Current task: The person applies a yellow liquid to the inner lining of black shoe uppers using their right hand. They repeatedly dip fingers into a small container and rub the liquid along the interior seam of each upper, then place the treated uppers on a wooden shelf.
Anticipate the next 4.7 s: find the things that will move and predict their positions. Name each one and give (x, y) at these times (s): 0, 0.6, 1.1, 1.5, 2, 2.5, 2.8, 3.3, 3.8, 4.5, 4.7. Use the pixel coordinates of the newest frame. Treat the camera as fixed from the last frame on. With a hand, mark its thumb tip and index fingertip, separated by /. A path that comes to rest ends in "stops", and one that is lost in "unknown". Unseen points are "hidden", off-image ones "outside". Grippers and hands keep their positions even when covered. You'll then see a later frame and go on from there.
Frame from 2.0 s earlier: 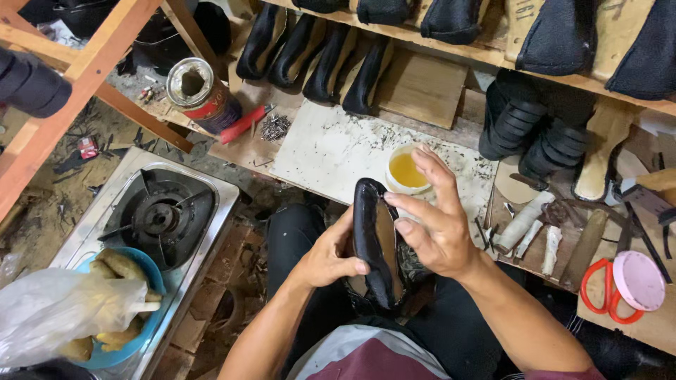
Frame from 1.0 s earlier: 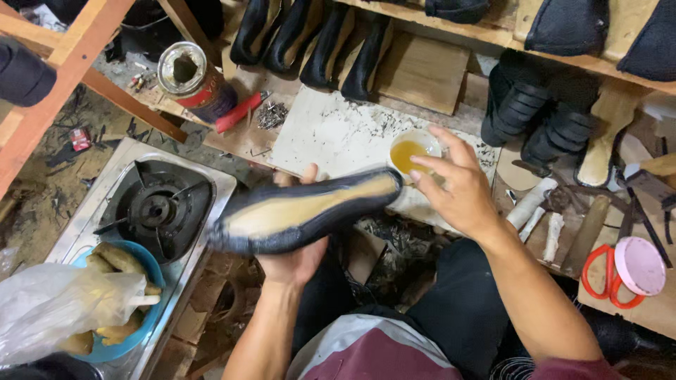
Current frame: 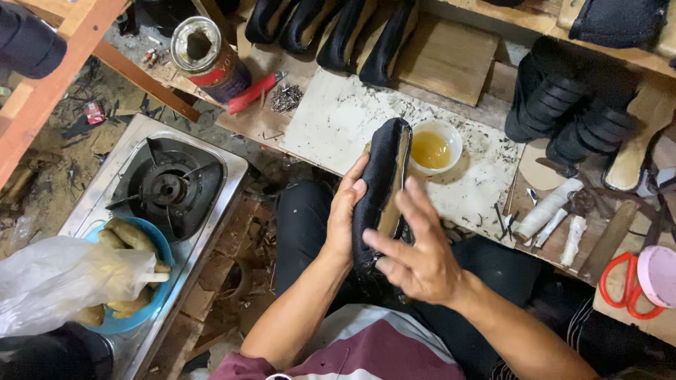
black shoe upper on wooden last: (381, 194) (375, 195) (367, 190) (374, 185) (379, 182) (382, 179) (382, 182) (370, 192) (377, 201) (403, 203) (402, 199)
left hand: (360, 185)/(369, 157) (352, 178)/(364, 156) (342, 175)/(355, 157) (350, 167)/(362, 150) (358, 171)/(366, 143) (364, 172)/(370, 147) (363, 166)/(371, 146) (348, 186)/(357, 158) (350, 197)/(369, 162) (375, 211)/(389, 169) (376, 206)/(385, 165)
right hand: (379, 261)/(366, 238) (385, 267)/(373, 250) (418, 181)/(423, 177) (374, 248)/(360, 227) (380, 250)/(367, 236) (384, 245)/(370, 229) (381, 252)/(370, 239) (420, 155)/(435, 131) (440, 182)/(424, 175) (416, 228)/(403, 205) (409, 236)/(397, 213)

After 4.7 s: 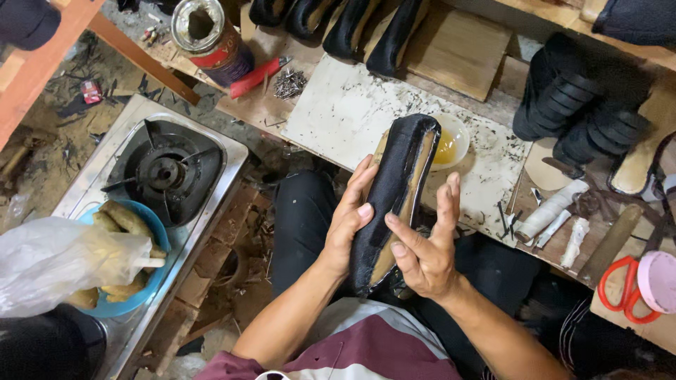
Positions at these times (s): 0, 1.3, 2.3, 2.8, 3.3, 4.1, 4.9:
black shoe upper on wooden last: (394, 204) (367, 180) (378, 184) (380, 192) (374, 187) (352, 202) (381, 210)
left hand: (365, 210)/(377, 166) (342, 181)/(348, 147) (356, 195)/(358, 151) (356, 200)/(364, 157) (351, 181)/(359, 152) (322, 194)/(347, 164) (353, 208)/(375, 172)
right hand: (400, 243)/(388, 218) (407, 200)/(402, 188) (395, 210)/(386, 190) (387, 227)/(375, 212) (372, 234)/(362, 215) (446, 145)/(456, 152) (402, 217)/(395, 197)

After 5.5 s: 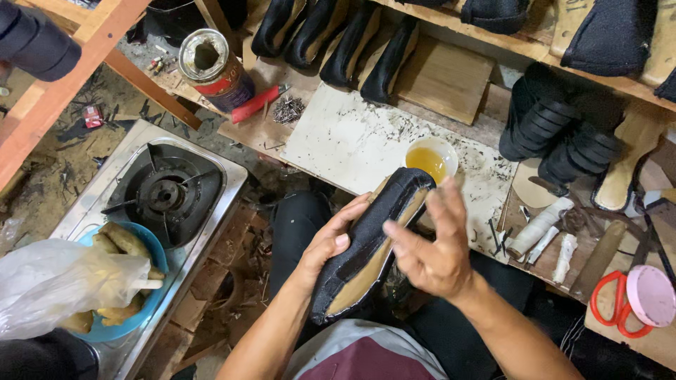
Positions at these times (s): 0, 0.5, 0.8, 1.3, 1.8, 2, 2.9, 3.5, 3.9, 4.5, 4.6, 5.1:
black shoe upper on wooden last: (371, 244) (370, 243) (369, 241) (368, 238) (368, 244) (364, 244) (355, 246) (356, 250) (357, 253) (335, 251) (336, 251) (357, 246)
left hand: (341, 241)/(371, 210) (343, 240)/(369, 207) (344, 238)/(364, 204) (347, 234)/(363, 204) (344, 245)/(367, 211) (339, 243)/(363, 211) (324, 245)/(352, 212) (325, 255)/(354, 217) (327, 255)/(356, 218) (300, 242)/(346, 208) (301, 240)/(349, 208) (326, 236)/(357, 208)
right hand: (398, 240)/(384, 228) (398, 232)/(390, 216) (393, 231)/(386, 220) (383, 241)/(377, 230) (405, 217)/(400, 203) (416, 207)/(413, 195) (406, 223)/(407, 194) (411, 219)/(407, 198) (405, 223)/(403, 202) (424, 201)/(434, 193) (422, 199)/(435, 190) (390, 227)/(383, 200)

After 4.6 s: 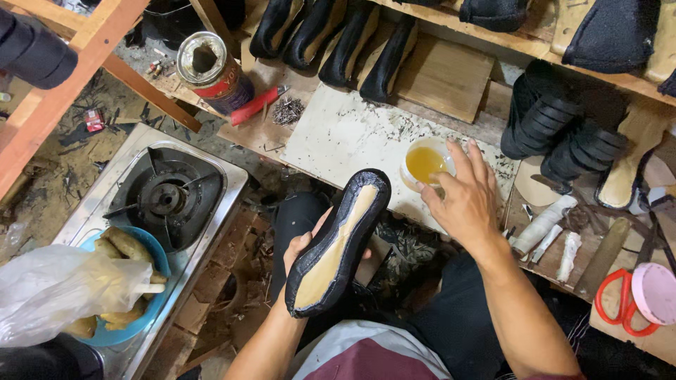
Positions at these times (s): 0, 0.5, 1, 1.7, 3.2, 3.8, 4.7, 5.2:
black shoe upper on wooden last: (338, 243) (359, 238) (364, 218) (357, 222) (362, 214) (355, 208) (410, 247) (443, 138)
left hand: (303, 233)/(350, 200) (328, 228)/(359, 200) (338, 211)/(353, 182) (334, 212)/(348, 187) (338, 202)/(350, 179) (325, 197)/(339, 172) (313, 224)/(349, 231) (339, 207)/(376, 177)
right hand: (423, 190)/(436, 182) (391, 218)/(385, 191) (369, 240)/(362, 214) (414, 189)/(421, 173) (369, 280)/(357, 255) (409, 269)/(393, 239) (489, 267)/(499, 212) (494, 223)/(523, 184)

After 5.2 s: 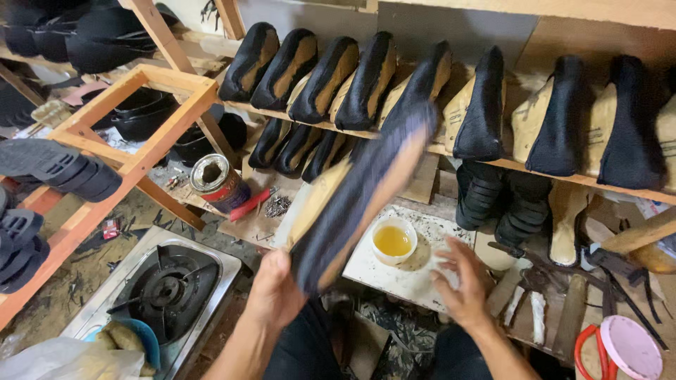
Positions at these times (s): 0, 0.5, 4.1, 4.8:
black shoe upper on wooden last: (359, 198) outside hidden hidden
left hand: (283, 254)/(317, 233) outside outside outside

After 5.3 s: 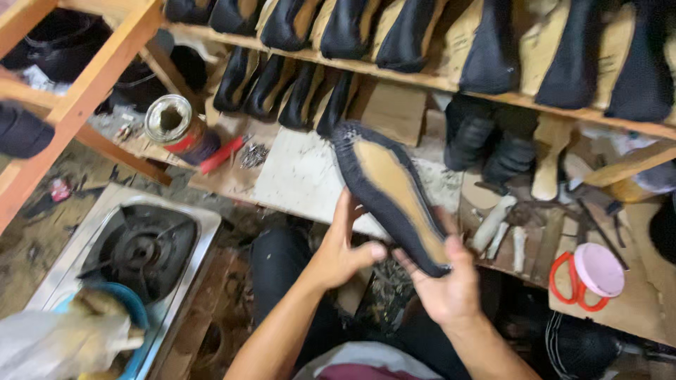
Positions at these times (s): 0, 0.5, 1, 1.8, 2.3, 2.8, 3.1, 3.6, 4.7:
black shoe upper on wooden last: (392, 197) (330, 268) (336, 265) (354, 267) (330, 254) (334, 249) (344, 254) (341, 250) (328, 251)
left hand: (374, 250)/(354, 188) (320, 260)/(323, 231) (327, 268)/(328, 221) (355, 267)/(351, 219) (315, 240)/(316, 210) (322, 251)/(324, 206) (337, 253)/(337, 208) (337, 245)/(335, 203) (309, 221)/(321, 206)
right hand: (459, 240)/(442, 209) (371, 208)/(383, 183) (382, 208)/(382, 212) (376, 227)/(365, 212) (370, 202)/(378, 184) (379, 201)/(374, 207) (366, 216)/(353, 197) (356, 228)/(344, 216) (356, 221)/(350, 208)

